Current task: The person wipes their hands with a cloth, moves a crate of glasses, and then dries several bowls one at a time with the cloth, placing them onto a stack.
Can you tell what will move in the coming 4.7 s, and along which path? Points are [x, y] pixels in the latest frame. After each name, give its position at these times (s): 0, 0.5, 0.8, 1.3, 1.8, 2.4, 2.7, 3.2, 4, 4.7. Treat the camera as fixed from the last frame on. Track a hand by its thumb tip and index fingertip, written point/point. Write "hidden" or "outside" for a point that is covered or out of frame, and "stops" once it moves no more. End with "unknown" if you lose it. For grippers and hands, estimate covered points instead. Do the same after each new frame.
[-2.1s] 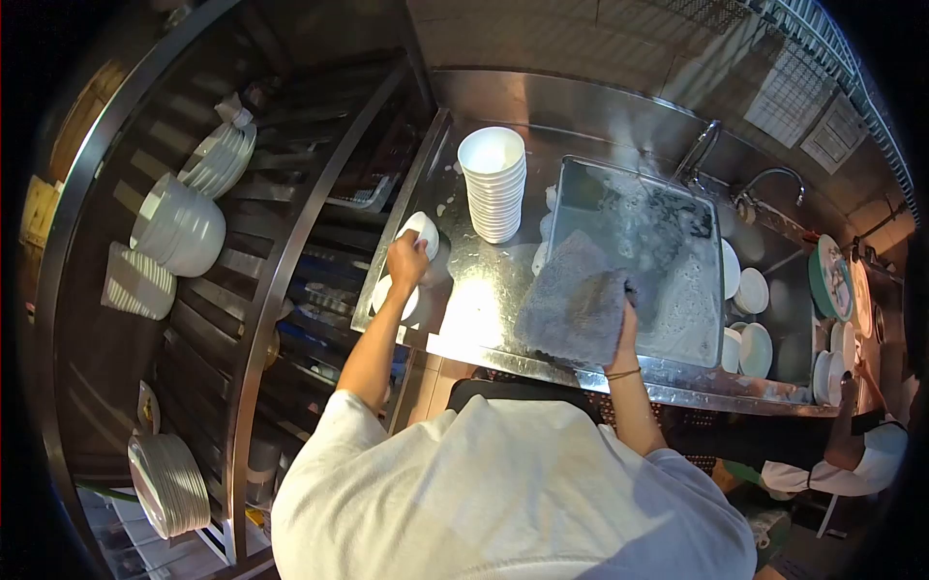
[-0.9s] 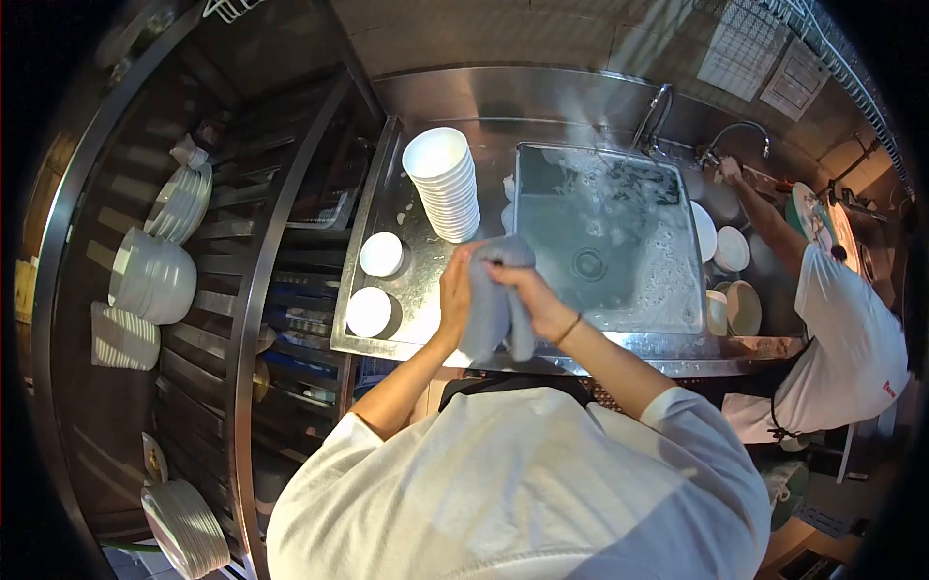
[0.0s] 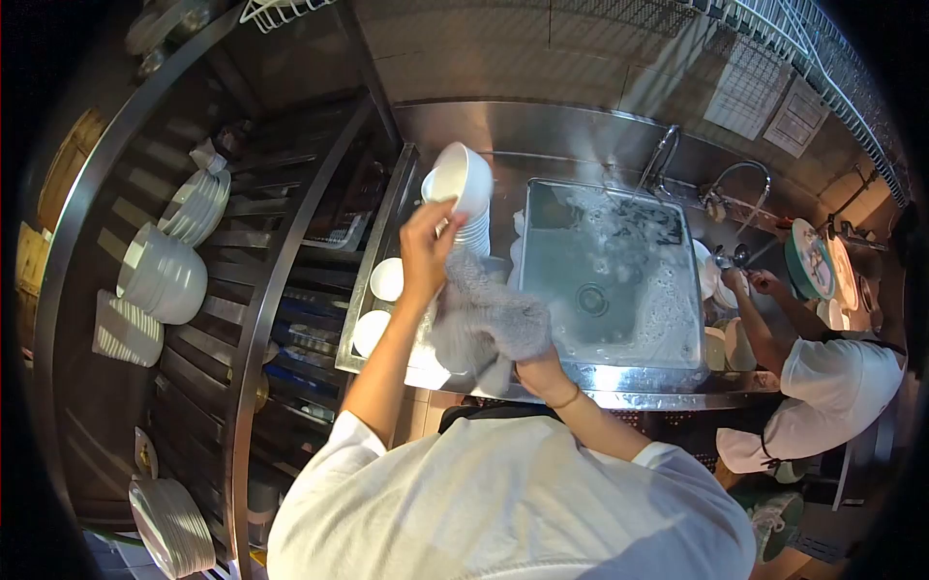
grey cloth: [491, 319] [573, 325] [556, 327] [521, 300] [562, 281] [531, 325] [537, 341] [540, 260] [566, 294] [526, 297]
small white bowl: [388, 278] [388, 278] [397, 281] [500, 284] [532, 285] [520, 305] [515, 313] [515, 213] [450, 176] [450, 176]
small white bowl: [372, 333] [372, 333] [372, 333] [372, 333] [372, 333] [372, 333] [372, 333] [372, 333] [372, 333] [467, 310]
left hand: [463, 220]/[461, 212] [407, 238]/[407, 226] [403, 287]/[402, 283] [502, 317]/[503, 309] [505, 293]/[512, 291] [504, 273]/[521, 267] [522, 296]/[526, 280] [511, 250]/[509, 248] [401, 266]/[393, 261] [459, 322]/[465, 313]
right hand: [502, 330]/[507, 301] [621, 302]/[596, 293] [593, 305]/[574, 295] [499, 315]/[523, 279] [549, 298]/[555, 268] [523, 313]/[523, 294] [537, 313]/[523, 306] [527, 299]/[535, 270] [601, 273]/[584, 265] [522, 311]/[527, 280]

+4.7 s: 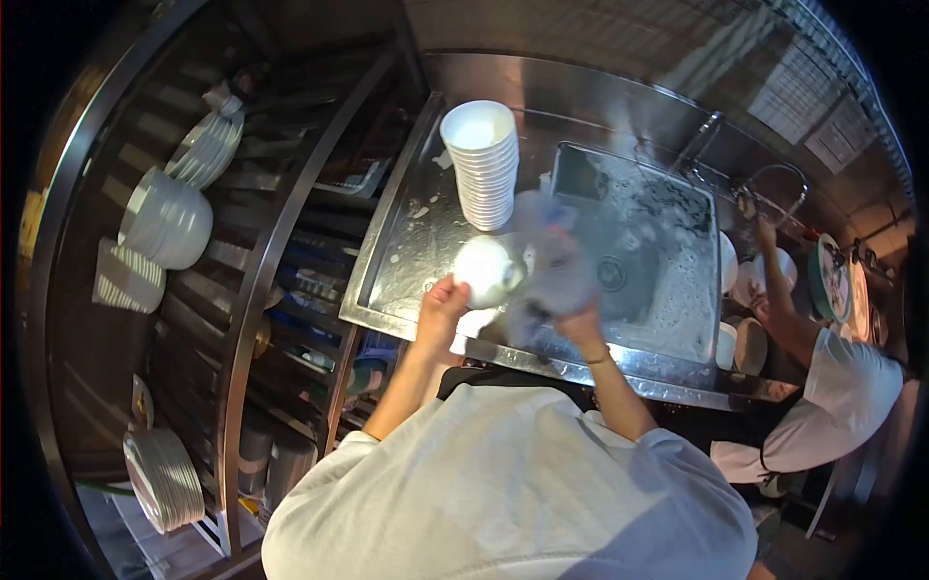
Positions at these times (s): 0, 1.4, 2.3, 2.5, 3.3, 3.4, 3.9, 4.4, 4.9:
grey cloth: [549, 265] [589, 284] [574, 311] [589, 286] [639, 274] [640, 269] [616, 229] [601, 208] [272, 336]
small white bowl: [483, 271] [559, 242] [543, 292] [545, 272] [476, 120] stops
left hand: [474, 282]/[481, 273] [526, 208]/[548, 207] [553, 275]/[557, 245] [535, 263]/[543, 249] [484, 145]/[480, 136] [486, 146]/[481, 132] [491, 143]/[484, 117] [574, 223]/[564, 165] [107, 448]/[58, 427]
right hand: [543, 280]/[552, 247] [607, 252]/[600, 223] [581, 260]/[566, 255] [584, 252]/[572, 237] [681, 262]/[668, 245] [682, 262]/[670, 239] [658, 218]/[648, 198] [632, 208]/[625, 187] [438, 301]/[404, 286]

